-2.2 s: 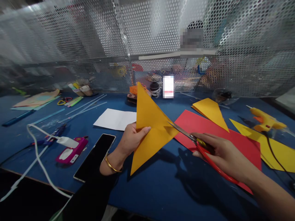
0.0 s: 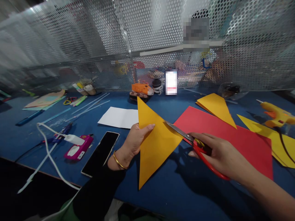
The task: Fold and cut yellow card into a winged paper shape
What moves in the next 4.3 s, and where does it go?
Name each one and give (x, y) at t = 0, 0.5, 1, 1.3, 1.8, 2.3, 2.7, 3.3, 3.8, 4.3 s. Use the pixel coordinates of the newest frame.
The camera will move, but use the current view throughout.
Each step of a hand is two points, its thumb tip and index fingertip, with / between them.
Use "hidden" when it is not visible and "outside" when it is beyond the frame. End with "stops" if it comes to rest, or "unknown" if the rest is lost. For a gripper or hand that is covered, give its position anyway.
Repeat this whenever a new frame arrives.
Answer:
folded yellow card triangle: (155, 139) (155, 141) (155, 140) (157, 141) (159, 143) (159, 143) stops
left hand: (157, 125)/(157, 123) (157, 126)/(157, 124) (158, 127)/(158, 125) (161, 128)/(160, 126) stops
right hand: (188, 152)/(187, 138) (186, 151)/(185, 138) (186, 151)/(185, 139) (185, 150)/(186, 139) (185, 150)/(185, 140) (185, 149)/(184, 141) (183, 151)/(184, 140) (193, 147)/(185, 140) (184, 149)/(184, 140) (185, 149)/(182, 141)

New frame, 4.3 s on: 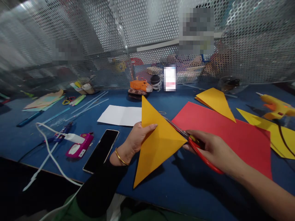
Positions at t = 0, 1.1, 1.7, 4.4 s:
folded yellow card triangle: (156, 139) (161, 144) (161, 144) (146, 126)
scissors with red and yellow handles: (191, 140) (191, 141) (190, 142) (178, 146)
left hand: (160, 126)/(160, 123) (164, 130)/(163, 128) (165, 130)/(164, 127) (135, 115)/(137, 111)

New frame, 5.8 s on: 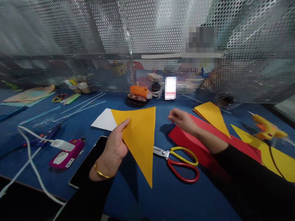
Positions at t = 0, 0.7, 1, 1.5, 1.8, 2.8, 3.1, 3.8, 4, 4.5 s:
folded yellow card triangle: (141, 133) (148, 134) (147, 133) (157, 152) (163, 168) (165, 171) (166, 173) (162, 145) (173, 126) (168, 171)
scissors with red and yellow handles: (176, 160) (174, 160) (175, 160) (216, 146) (217, 147) (222, 148) stops
left hand: (130, 122)/(133, 118) (136, 122)/(137, 120) (138, 122)/(138, 119) (154, 135)/(155, 131) (166, 152)/(168, 144) (169, 154)/(170, 147) (169, 155)/(169, 151) (153, 132)/(153, 125) (141, 129)/(130, 118) (157, 191)/(161, 186)
right hand: (168, 115)/(170, 115) (187, 164)/(178, 157) (192, 168)/(177, 154) (216, 147)/(218, 145) (168, 130)/(171, 134) (174, 137)/(174, 141) (177, 139)/(176, 143) (175, 148)/(169, 145) (189, 148)/(183, 143) (183, 191)/(173, 178)

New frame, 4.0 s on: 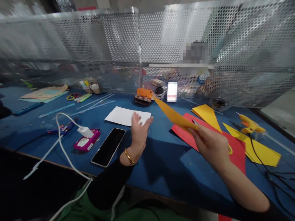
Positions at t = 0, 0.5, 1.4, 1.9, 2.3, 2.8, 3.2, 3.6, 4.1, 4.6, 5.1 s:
folded yellow card triangle: (175, 117) (171, 153) (174, 156) (179, 157) (181, 155) (176, 155) stops
left hand: (151, 119)/(141, 111) (163, 167)/(166, 164) (149, 136)/(148, 137) (150, 108)/(151, 105) (165, 161)/(171, 151) (166, 166)/(167, 168) (166, 161)/(161, 163) (167, 161)/(163, 163) (165, 167)/(165, 167) (168, 163)/(164, 166) (166, 164)/(164, 165)
right hand: (187, 132)/(183, 130) (183, 167)/(175, 160) (188, 172)/(179, 168) (193, 180)/(182, 172) (191, 177)/(181, 167) (186, 172)/(179, 169) (183, 166)/(186, 172) (182, 165)/(187, 172) (183, 170)/(183, 171) stops

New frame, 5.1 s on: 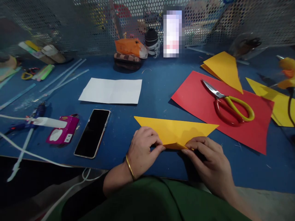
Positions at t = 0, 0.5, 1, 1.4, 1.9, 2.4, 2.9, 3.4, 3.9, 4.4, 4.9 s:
left hand: (164, 145)/(161, 148) (164, 147)/(161, 150) (165, 144)/(161, 148) (165, 143)/(159, 147) (165, 143)/(158, 146) (170, 146)/(176, 143) (171, 164)/(175, 147) (169, 166)/(170, 147) (160, 169)/(162, 147) (169, 175)/(172, 151) (174, 175)/(169, 148)
right hand: (184, 148)/(185, 149) (183, 150)/(185, 151) (182, 147)/(189, 153) (181, 146)/(190, 152) (182, 146)/(189, 152) (183, 145)/(189, 150) (186, 156)/(179, 149) (178, 164)/(179, 151) (183, 164)/(185, 152) (175, 170)/(175, 154) (184, 166)/(185, 151)

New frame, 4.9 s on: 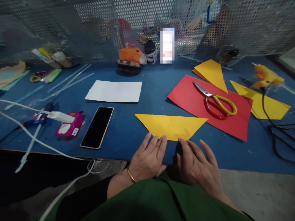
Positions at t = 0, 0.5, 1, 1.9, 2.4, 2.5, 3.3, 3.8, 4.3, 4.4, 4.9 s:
folded yellow card triangle: (171, 127) (171, 127) (170, 126) (170, 126) (169, 126) (169, 126) (170, 121) (162, 81) (161, 75) (158, 72) (148, 69)
scissors with red and yellow handles: (215, 101) (215, 101) (215, 101) (215, 101) (215, 101) (215, 101) (212, 100) (211, 99) (211, 97) (206, 102) (185, 117)
left hand: (170, 161)/(166, 138) (171, 165)/(167, 138) (170, 163)/(165, 137) (167, 161)/(169, 142) (170, 164)/(166, 140) (169, 165)/(164, 139) (164, 132)/(166, 140) (166, 88)/(163, 88) (161, 83)/(159, 83) (158, 81)/(156, 81) (150, 77)/(150, 75)
right hand: (179, 152)/(180, 139) (182, 154)/(183, 140) (172, 154)/(172, 139) (170, 158)/(170, 142) (174, 156)/(176, 141) (177, 155)/(179, 141) (187, 132)/(180, 127) (213, 102)/(213, 100) (204, 101)/(202, 95) (198, 105)/(195, 102) (180, 122)/(174, 113)

